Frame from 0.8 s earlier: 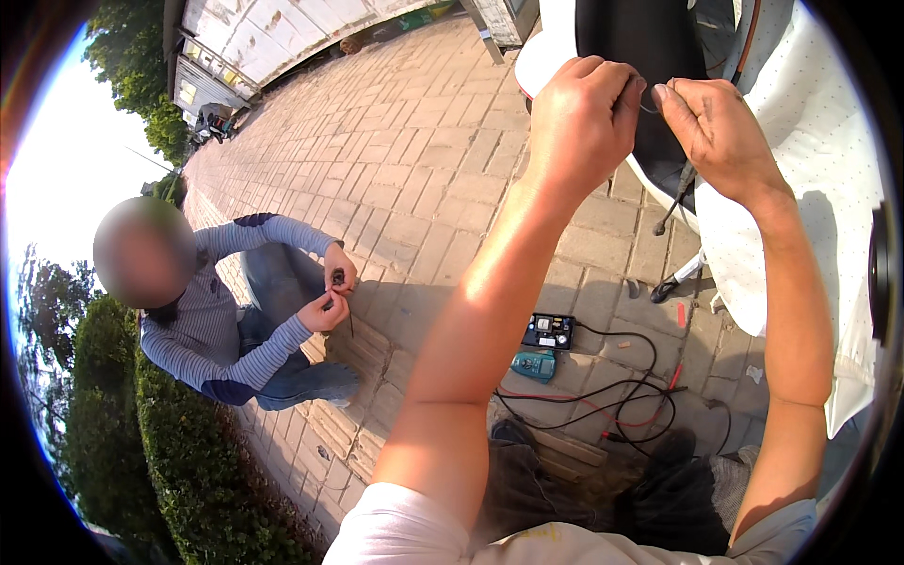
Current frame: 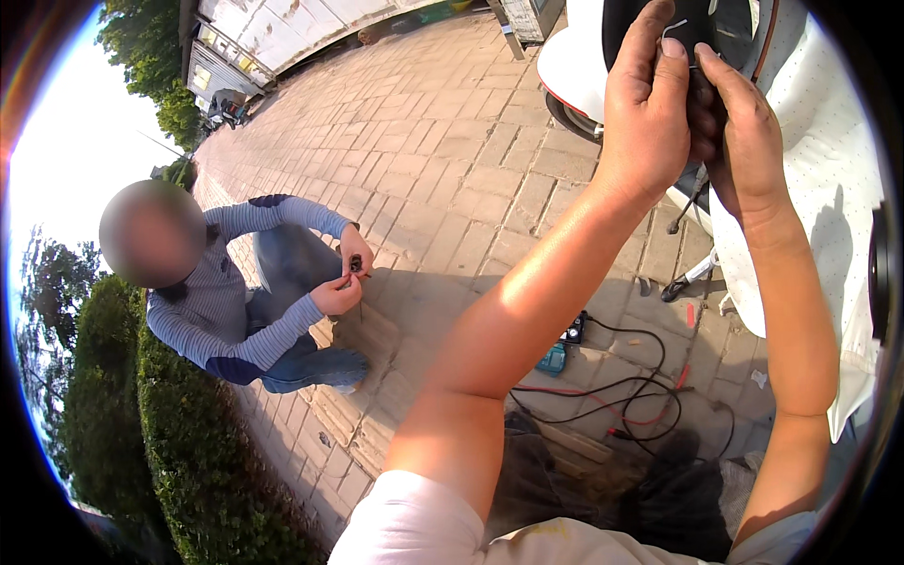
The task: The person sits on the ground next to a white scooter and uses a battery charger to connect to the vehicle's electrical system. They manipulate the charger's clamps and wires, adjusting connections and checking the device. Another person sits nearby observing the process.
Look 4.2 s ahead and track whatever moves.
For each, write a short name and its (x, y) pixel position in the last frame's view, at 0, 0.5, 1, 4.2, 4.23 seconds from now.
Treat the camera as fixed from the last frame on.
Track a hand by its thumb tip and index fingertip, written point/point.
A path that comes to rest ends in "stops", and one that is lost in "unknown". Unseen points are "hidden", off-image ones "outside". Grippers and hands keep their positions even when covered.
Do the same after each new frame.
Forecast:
thin silver wire: (675, 25) hidden hidden (643, 83) (642, 84)
left hand: (676, 43)/(685, 33) (646, 45)/(664, 54) (649, 46)/(683, 76) (639, 64)/(640, 63) (629, 67)/(629, 64)
right hand: (705, 53)/(694, 82) (698, 78)/(671, 75) (696, 77)/(670, 102) (658, 110)/(659, 157) (653, 127)/(650, 173)

